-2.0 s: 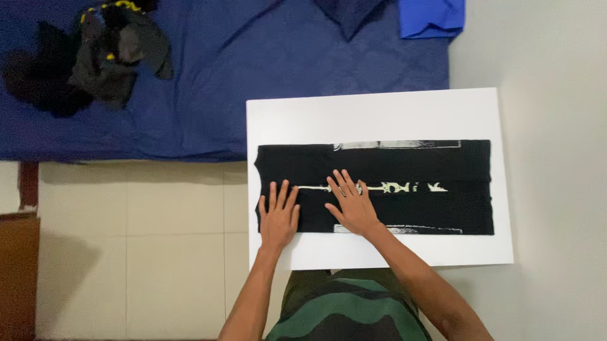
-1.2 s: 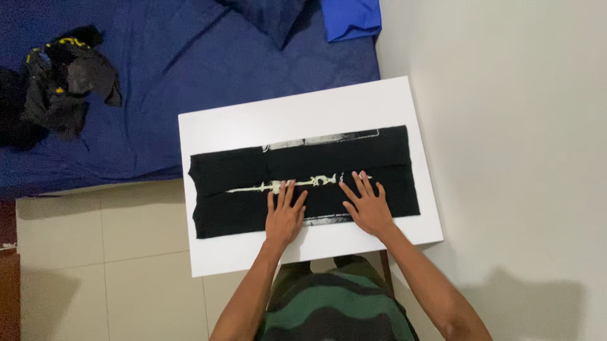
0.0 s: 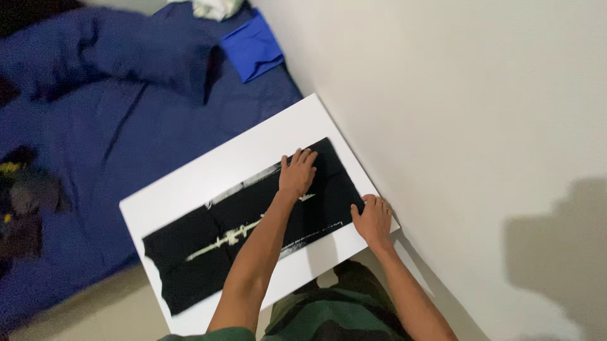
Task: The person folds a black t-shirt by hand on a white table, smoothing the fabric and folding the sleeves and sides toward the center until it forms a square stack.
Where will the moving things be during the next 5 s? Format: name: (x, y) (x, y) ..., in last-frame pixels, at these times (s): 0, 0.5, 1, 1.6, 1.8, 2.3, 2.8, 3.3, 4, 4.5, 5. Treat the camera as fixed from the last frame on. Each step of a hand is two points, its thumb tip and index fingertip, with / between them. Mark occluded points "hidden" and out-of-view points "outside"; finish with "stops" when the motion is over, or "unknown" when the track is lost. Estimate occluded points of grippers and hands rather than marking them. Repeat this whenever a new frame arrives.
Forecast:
black t-shirt with white print: (254, 225) (255, 224) (247, 234) (225, 246) (224, 250) (225, 241) (224, 238) (226, 230) (225, 231) (242, 231) (242, 231)
left hand: (313, 170)/(314, 152) (315, 157)/(323, 149) (297, 167)/(302, 162) (239, 194)/(238, 191) (210, 212)/(215, 204) (201, 212)/(206, 203) (191, 209)/(197, 205) (202, 202)/(196, 199) (196, 206)/(184, 193) (216, 232)/(206, 214) (228, 250)/(212, 240)
right hand: (354, 206)/(366, 197) (352, 221)/(362, 218) (334, 228)/(340, 221) (269, 262)/(271, 258) (245, 274)/(246, 268) (234, 281)/(232, 272) (232, 290)/(230, 275) (222, 265)/(224, 245) (207, 263)/(215, 248) (223, 231)/(215, 212) (220, 221)/(210, 202)

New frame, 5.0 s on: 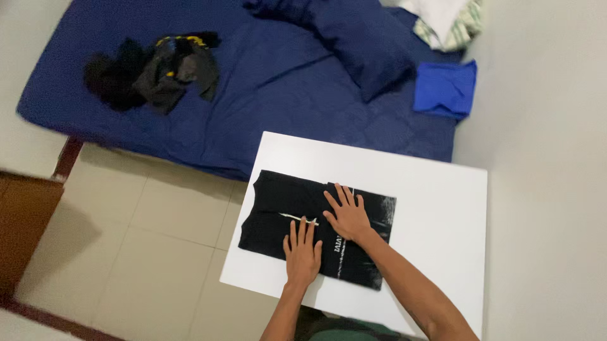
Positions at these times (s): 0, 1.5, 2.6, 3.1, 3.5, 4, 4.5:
left hand: (319, 241)/(311, 223) (310, 269)/(306, 259) (302, 295)/(299, 269) (318, 304)/(315, 275) (313, 298)/(313, 268) (320, 290)/(319, 262) (331, 265)/(327, 243)
right hand: (325, 213)/(327, 192) (363, 241)/(370, 218) (369, 257)/(393, 243) (366, 257)/(377, 233) (370, 275)/(378, 249) (370, 278)/(378, 253) (369, 244)/(378, 226)

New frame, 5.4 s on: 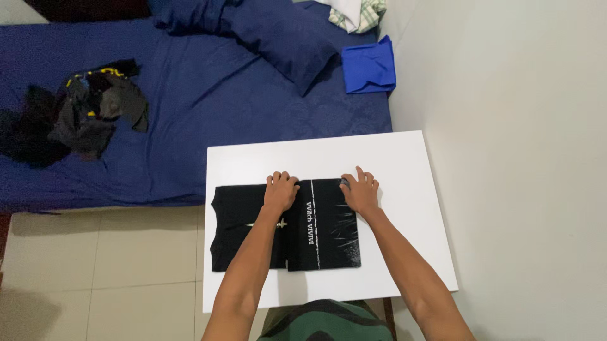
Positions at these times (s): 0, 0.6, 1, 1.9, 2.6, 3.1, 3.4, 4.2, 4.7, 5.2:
black t-shirt with white print: (285, 225) (288, 227) (287, 225) (305, 220) (330, 224) (302, 219) (280, 218) (286, 217) (281, 220) (271, 217)
left hand: (297, 188)/(295, 181) (299, 186)/(294, 179) (327, 222)/(322, 215) (380, 261)/(377, 256) (395, 270)/(388, 256) (319, 263)/(313, 252) (256, 254)/(251, 247) (244, 256)/(239, 254) (245, 256)/(234, 254) (265, 254)/(267, 258)
right hand: (343, 187)/(344, 177) (344, 182)/(349, 177) (349, 184)/(359, 179) (377, 182)/(380, 175) (396, 169)/(392, 168) (336, 150)/(333, 152) (271, 152)/(271, 152) (248, 179)/(249, 164) (256, 180)/(258, 168) (280, 177)/(289, 177)

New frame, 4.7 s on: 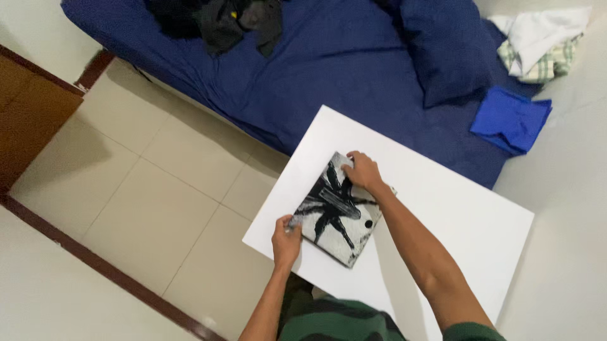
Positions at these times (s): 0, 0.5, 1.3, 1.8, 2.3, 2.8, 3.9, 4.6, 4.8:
black t-shirt with white print: (340, 210) (333, 203) (364, 219) (362, 223) (362, 216) (359, 216) (359, 208) (364, 216) (364, 216)
left hand: (299, 222)/(290, 214) (316, 231)/(313, 235) (331, 240)/(326, 241) (333, 248)/(331, 252) (324, 226)/(319, 229) (321, 228)/(311, 238) (320, 226)/(304, 220) (353, 223)/(353, 200) (360, 221)/(359, 199)
right hand: (343, 163)/(349, 154) (364, 174)/(371, 178) (407, 217)/(405, 217) (403, 218)/(404, 219) (398, 228)/(404, 237) (363, 204)/(370, 186) (332, 184)/(336, 168) (366, 214)/(374, 193) (368, 221)/(374, 199)

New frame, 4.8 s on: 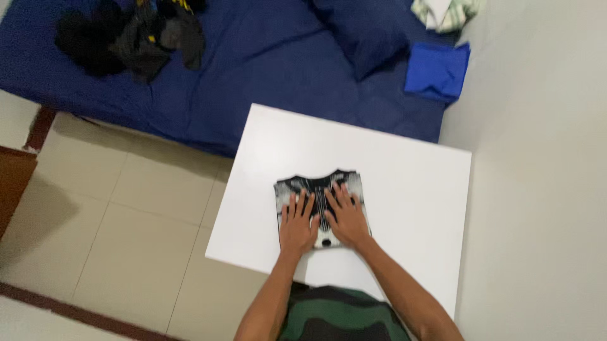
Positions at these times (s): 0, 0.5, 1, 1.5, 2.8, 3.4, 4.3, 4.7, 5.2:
black t-shirt with white print: (321, 210) (320, 214) (317, 209) (320, 214) (311, 223) (312, 222) (309, 203) stops
left hand: (317, 215)/(312, 194) (301, 225)/(298, 210) (332, 219)/(334, 204) (309, 227)/(301, 211) (277, 250)/(272, 254) (276, 252)/(270, 254) (302, 217)/(291, 193) (296, 192)/(293, 170) (301, 201)/(295, 182)
right hand: (325, 213)/(327, 190) (347, 213)/(354, 200) (360, 224)/(368, 224) (361, 226)/(364, 228) (270, 232)/(267, 226) (270, 223)/(261, 200) (326, 207)/(333, 185) (322, 212)/(332, 190) (324, 203)/(335, 183)

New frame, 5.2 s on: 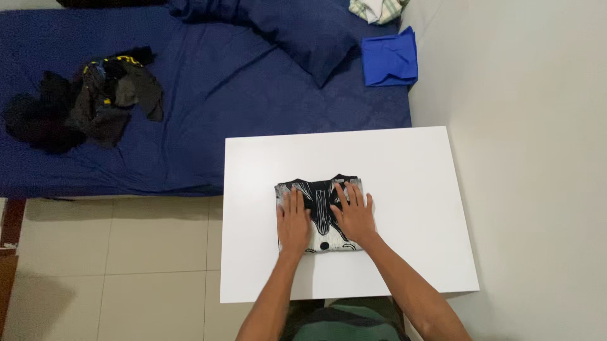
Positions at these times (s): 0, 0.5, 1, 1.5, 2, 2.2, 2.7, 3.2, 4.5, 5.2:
black t-shirt with white print: (322, 214) (322, 214) (323, 204) (321, 206) (324, 205) (325, 202) (325, 199) (316, 201) (315, 216) (346, 241)
left hand: (308, 208)/(298, 191) (297, 219)/(282, 199) (287, 233)/(281, 235) (278, 234)/(277, 235) (282, 230)/(282, 233) (285, 221)/(279, 224) (284, 222)/(279, 221) (295, 220)/(282, 204) (303, 262)/(294, 239) (348, 272)/(336, 255)
right hand: (333, 205)/(337, 182) (328, 192)/(334, 170) (280, 196)/(278, 188) (275, 195)/(281, 189) (279, 195)/(282, 188) (280, 192)/(282, 186) (279, 188)/(275, 172) (331, 194)/(334, 174) (351, 231)/(362, 229) (346, 273)/(350, 242)

